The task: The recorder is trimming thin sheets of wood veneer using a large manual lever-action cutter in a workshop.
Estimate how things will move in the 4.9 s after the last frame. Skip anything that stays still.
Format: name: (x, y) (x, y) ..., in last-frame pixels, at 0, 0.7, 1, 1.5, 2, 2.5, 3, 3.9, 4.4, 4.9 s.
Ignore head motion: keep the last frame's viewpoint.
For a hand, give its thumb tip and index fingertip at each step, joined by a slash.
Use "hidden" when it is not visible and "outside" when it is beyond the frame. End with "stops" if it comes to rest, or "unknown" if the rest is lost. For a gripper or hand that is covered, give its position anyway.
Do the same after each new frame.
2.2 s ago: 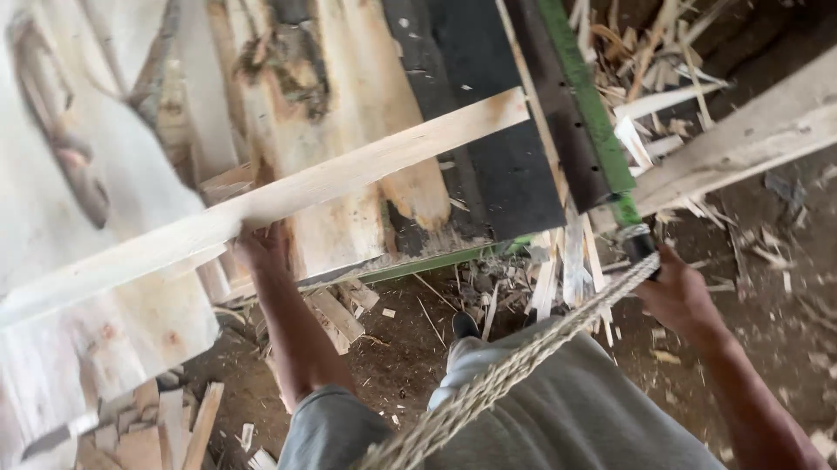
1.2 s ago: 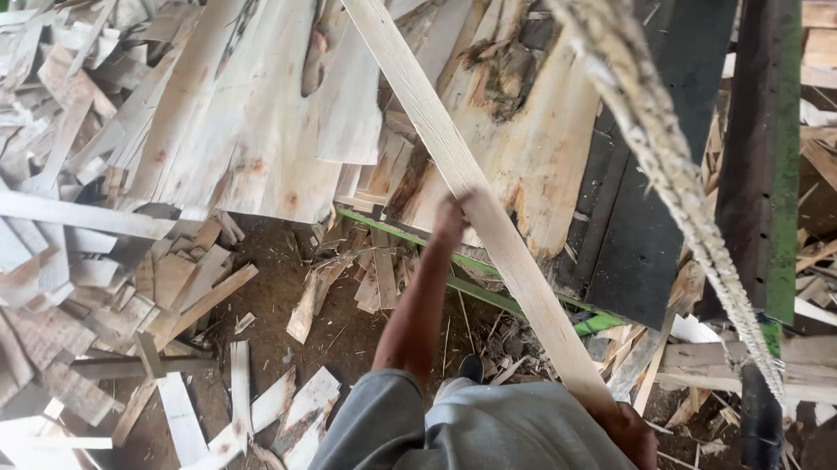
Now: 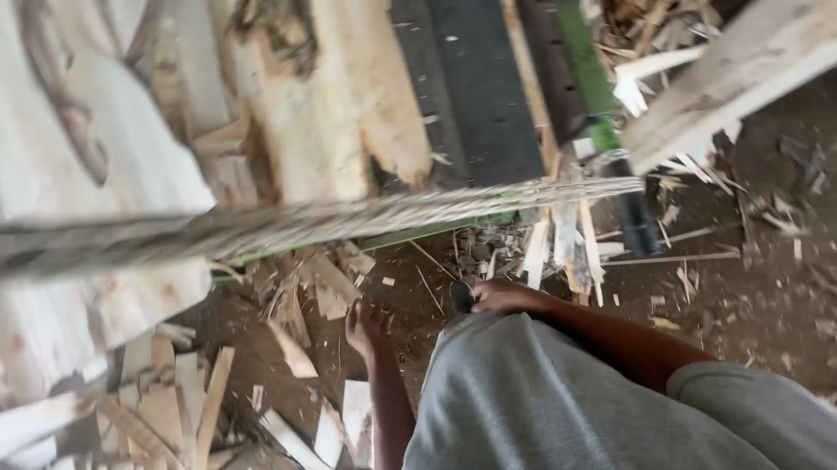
green cutter blade lever with black handle: (586, 85) (586, 85) (586, 85) (586, 85) (586, 85) (586, 85) (586, 85) (586, 85) (586, 85) (587, 34)
short pale veneer strip: hidden (579, 22) (579, 22) (579, 22) (570, 22) (564, 64) (572, 37) outside outside (492, 6)
left hand: (353, 304)/(359, 295) (519, 132)/(501, 117) (525, 145)/(503, 124) (514, 133)/(492, 113) (515, 130)/(495, 111) (517, 135)/(497, 115) (516, 147)/(500, 122) (551, 56)/(537, 37) (501, 122)/(499, 118) (513, 133)/(498, 110)
right hand: (472, 310)/(473, 296) (565, 254)/(563, 250) (558, 198)/(557, 191) (539, 153)/(526, 157) (538, 137)/(534, 143) (565, 160)/(561, 161) (554, 187)/(563, 182) (681, 50)/(687, 38) (603, 109)/(598, 88) (631, 188)/(623, 172)

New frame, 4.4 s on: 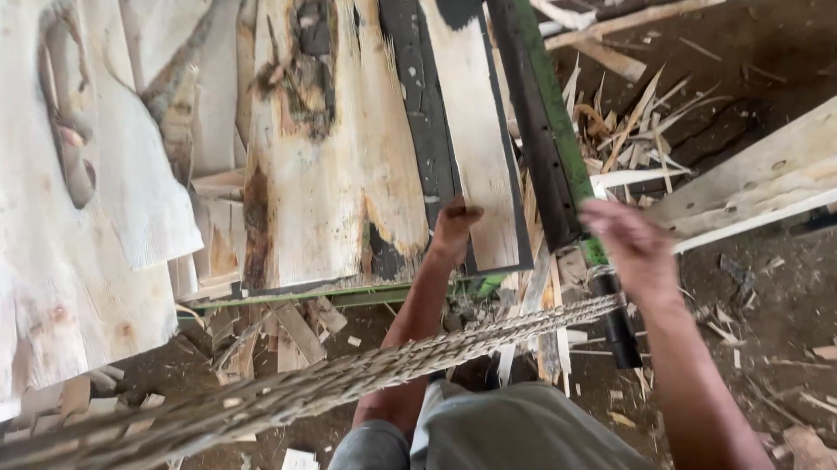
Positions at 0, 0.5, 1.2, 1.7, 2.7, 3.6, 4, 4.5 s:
green cutter blade lever with black handle: (549, 137) (569, 148) (554, 180) (562, 180) (545, 165) (557, 174) (539, 177) (571, 222)
short pale veneer strip: (473, 137) (494, 142) (499, 146) (501, 150) (445, 171) (447, 164) (429, 193) (429, 257)
left hand: (482, 212)/(481, 208) (493, 221)/(480, 196) (496, 211)/(492, 186) (493, 208)/(489, 187) (423, 254)/(427, 237) (372, 189)/(395, 184) (377, 225)/(388, 221) (439, 272)/(438, 259)
right hand: (584, 232)/(580, 210) (604, 305)/(597, 286) (578, 327)/(599, 290) (593, 320)/(602, 292) (589, 318)/(590, 299) (611, 300)/(602, 300) (570, 321)/(581, 301) (568, 330)/(547, 308)

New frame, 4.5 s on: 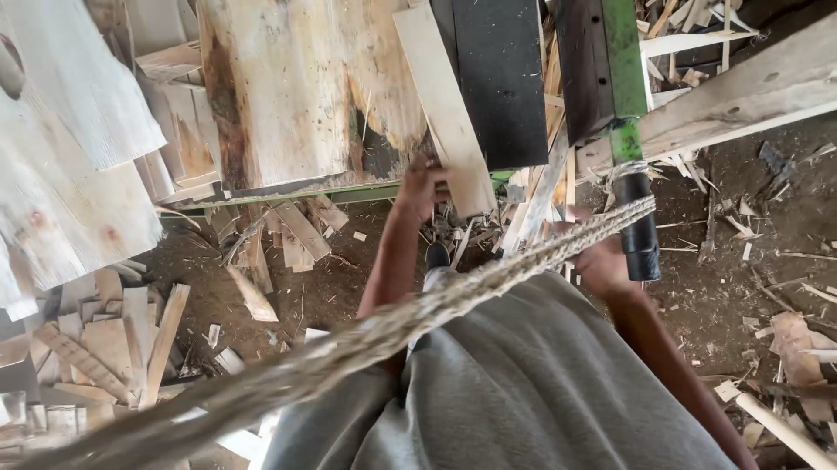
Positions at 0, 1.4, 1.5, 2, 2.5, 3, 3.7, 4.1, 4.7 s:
green cutter blade lever with black handle: (609, 85) (609, 85) (609, 85) (609, 85) (609, 85) (609, 85) (609, 85) (609, 85) (703, 49)
short pale veneer strip: (443, 111) (444, 272) (457, 269) (454, 277) (393, 185) (357, 273) hidden hidden hidden
left hand: (445, 167)/(445, 153) (422, 284)/(418, 272) (433, 284)/(430, 270) (432, 290)/(428, 276) (401, 216)/(398, 205) (353, 295)/(350, 290) (293, 313)/(296, 302) (504, 281)/(502, 265) (741, 289)/(717, 278)
right hand: (583, 233)/(563, 210) (533, 216)/(543, 219) (544, 209)/(550, 205) (602, 199)/(593, 197) (478, 253)/(476, 237) (443, 274)/(433, 264) (382, 299)/(391, 294) (489, 299)/(485, 288) (550, 304)/(545, 296)

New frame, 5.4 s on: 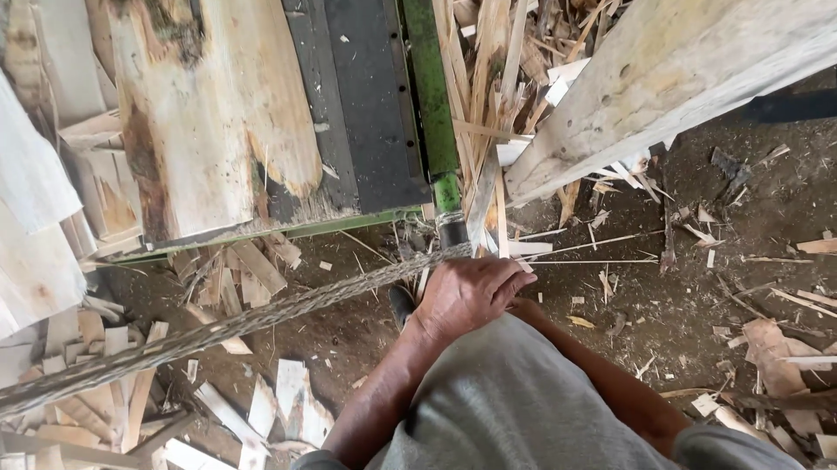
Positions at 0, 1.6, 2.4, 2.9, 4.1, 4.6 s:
green cutter blade lever with black handle: (429, 104) (410, 79) (389, 34) (336, 65) (167, 126) (167, 126)
wide veneer sheet with dark knot hole: (216, 111) (216, 111) (216, 111) (216, 111) (213, 85) (207, 81)
bunch of thin veneer offcuts: (489, 137) (486, 117) (459, 42) (464, 57) hidden hidden
left hand: (531, 277)/(517, 277) (496, 327)/(490, 338) (512, 299)/(495, 307) (509, 302)/(493, 310) (235, 197)/(244, 213) (224, 195)/(233, 203)
right hand: (453, 311)/(455, 302) (484, 260)/(487, 263) (479, 137)/(498, 113) (487, 267)/(486, 274) (390, 283)/(397, 274) (376, 280)/(385, 270)

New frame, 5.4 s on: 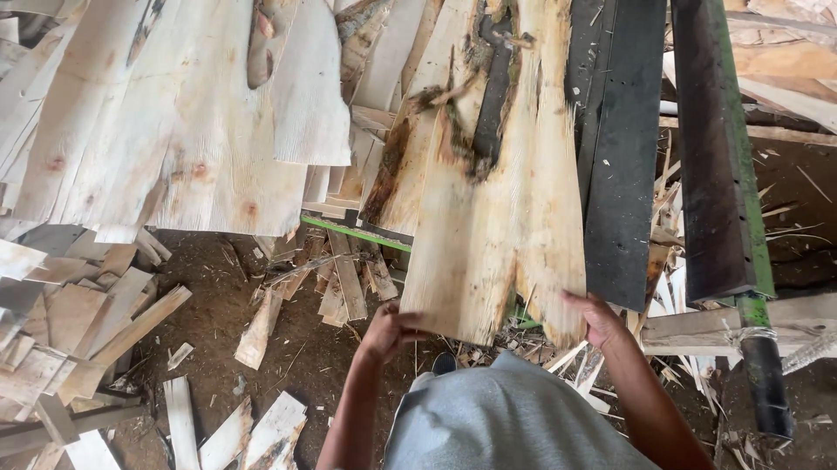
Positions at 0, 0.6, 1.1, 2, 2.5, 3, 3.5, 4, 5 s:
green cutter blade lever with black handle: (722, 163) (722, 163) (722, 163) (722, 163) (722, 163) (722, 163) (722, 163) (722, 163) (759, 203)
wide veneer sheet with dark knot hole: (504, 189) (542, 175) (543, 229) (544, 228) (555, 222) (552, 241) (577, 238) (587, 244) (585, 235)
left hand: (408, 307)/(416, 309) (458, 312)/(459, 309) (457, 329)/(453, 322) (455, 325)/(462, 319) (474, 322)/(480, 312) (474, 322)/(476, 311) (494, 317)/(496, 309) (510, 321)/(509, 315) (524, 314)/(520, 310)
right hand: (565, 289)/(556, 287) (576, 302)/(599, 285) (577, 332)/(596, 333) (594, 336)/(591, 331) (590, 342)/(589, 338) (584, 347)/(608, 345) (616, 351)/(620, 346) (657, 348)/(627, 326) (726, 402)/(725, 335)

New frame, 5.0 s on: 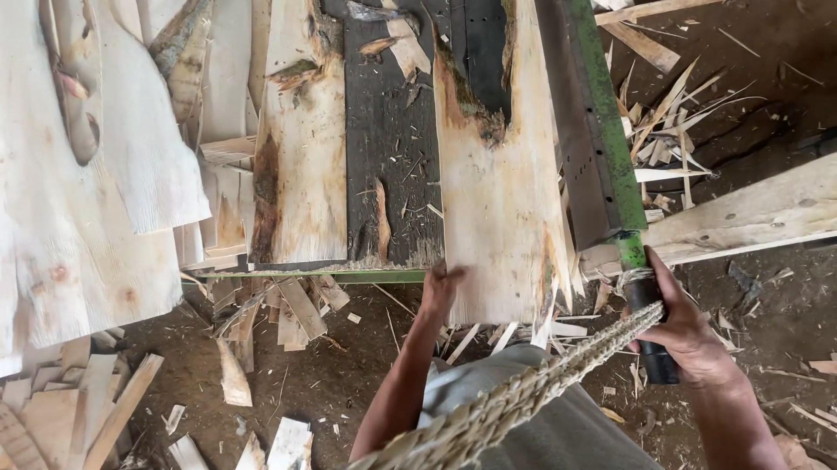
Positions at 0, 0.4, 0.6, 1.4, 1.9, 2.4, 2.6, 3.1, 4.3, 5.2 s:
green cutter blade lever with black handle: (595, 131) (599, 130) (592, 134) (603, 120) (578, 138) (597, 128) (598, 134) (604, 141) (600, 151) (565, 146)
wide veneer sheet with dark knot hole: (500, 170) (510, 204) (513, 202) (510, 138) (502, 137) (477, 146) (482, 153) (481, 166) (484, 156) (501, 145)
left hand: (463, 273)/(461, 267) (469, 297)/(478, 300) (490, 300)/(484, 299) (484, 202)/(484, 203) (486, 195)/(487, 191) (459, 212)/(456, 198) (454, 223)/(450, 205) (457, 230)/(451, 209) (478, 232)/(460, 219) (498, 203)/(477, 186)
right hand: (644, 329)/(642, 250) (639, 324)/(652, 246) (602, 316)/(635, 244) (610, 297)/(634, 238) (571, 308)/(595, 271) (587, 305)/(612, 253) (582, 304)/(610, 254) (592, 308)/(604, 257) (612, 307)/(616, 273) (584, 302)/(598, 274)

